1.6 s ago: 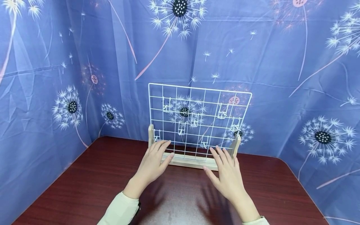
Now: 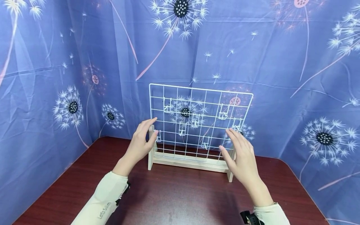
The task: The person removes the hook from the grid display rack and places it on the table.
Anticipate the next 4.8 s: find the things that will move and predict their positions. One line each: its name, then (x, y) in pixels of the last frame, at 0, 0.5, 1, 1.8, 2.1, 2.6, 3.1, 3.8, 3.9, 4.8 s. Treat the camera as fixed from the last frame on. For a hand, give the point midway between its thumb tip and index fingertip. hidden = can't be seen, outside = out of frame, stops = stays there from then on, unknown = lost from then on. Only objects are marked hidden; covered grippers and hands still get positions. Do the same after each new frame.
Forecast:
white metal hook: (237, 128) (237, 128) (237, 128) (237, 128) (237, 128) (238, 127) (238, 127) (241, 124) (242, 124) (245, 133)
left hand: (159, 125) (152, 118) (149, 113) (154, 112) stops
right hand: (226, 139) (235, 135) (240, 132) (241, 128) (240, 128) (240, 127) (241, 127) (245, 125) (247, 125) (250, 136)

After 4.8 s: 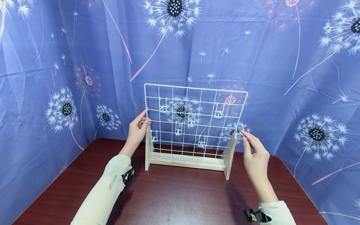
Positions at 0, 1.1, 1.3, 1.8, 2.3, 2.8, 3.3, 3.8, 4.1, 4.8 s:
white metal hook: (240, 131) (231, 149) (230, 152) (228, 156) (225, 160) (221, 168) (219, 176) (218, 180) stops
right hand: (245, 134) (236, 153) (235, 155) (233, 160) (230, 165) (225, 175) (223, 183) (220, 187) (220, 189) (220, 193)

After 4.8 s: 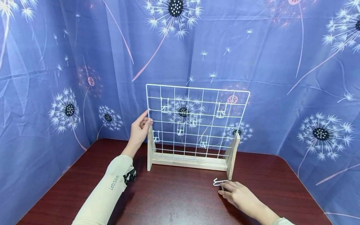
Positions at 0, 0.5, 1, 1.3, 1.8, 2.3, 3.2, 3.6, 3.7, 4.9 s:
white metal hook: (221, 113) (221, 113) (221, 113) (221, 113) (221, 113) (221, 113) (221, 111) (222, 109) (222, 109) (218, 126)
right hand: (222, 193) (221, 195) (218, 180) (221, 157) (228, 122) (223, 113) (221, 111) (221, 111) (221, 111) (218, 131)

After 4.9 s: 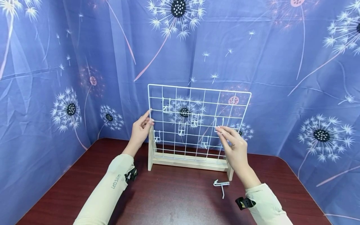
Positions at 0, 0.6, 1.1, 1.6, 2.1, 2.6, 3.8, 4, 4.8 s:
white metal hook: (219, 127) (215, 138) (212, 145) (209, 151) (208, 156) (208, 161) (204, 173) (204, 175) (201, 178)
right hand: (219, 131) (216, 143) (213, 150) (211, 158) (210, 163) (211, 167) (208, 180) (207, 181) (204, 185)

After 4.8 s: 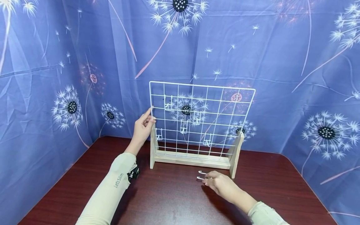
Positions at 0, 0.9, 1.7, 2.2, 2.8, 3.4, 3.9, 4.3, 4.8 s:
right hand: (206, 183) (204, 188) (203, 193) (204, 184) (209, 162) (211, 147) (209, 144) stops

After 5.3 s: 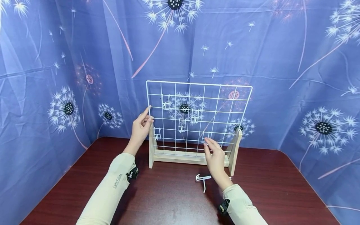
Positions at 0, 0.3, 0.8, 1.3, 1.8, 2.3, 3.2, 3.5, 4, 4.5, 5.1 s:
white metal hook: (206, 139) (206, 139) (206, 138) (206, 138) (204, 140) (200, 144) (191, 154) (189, 156) (187, 160) (186, 162) (184, 167)
right hand: (206, 141) (206, 141) (206, 140) (206, 140) (204, 142) (200, 147) (192, 159) (191, 163) (190, 166) (189, 169) (187, 175)

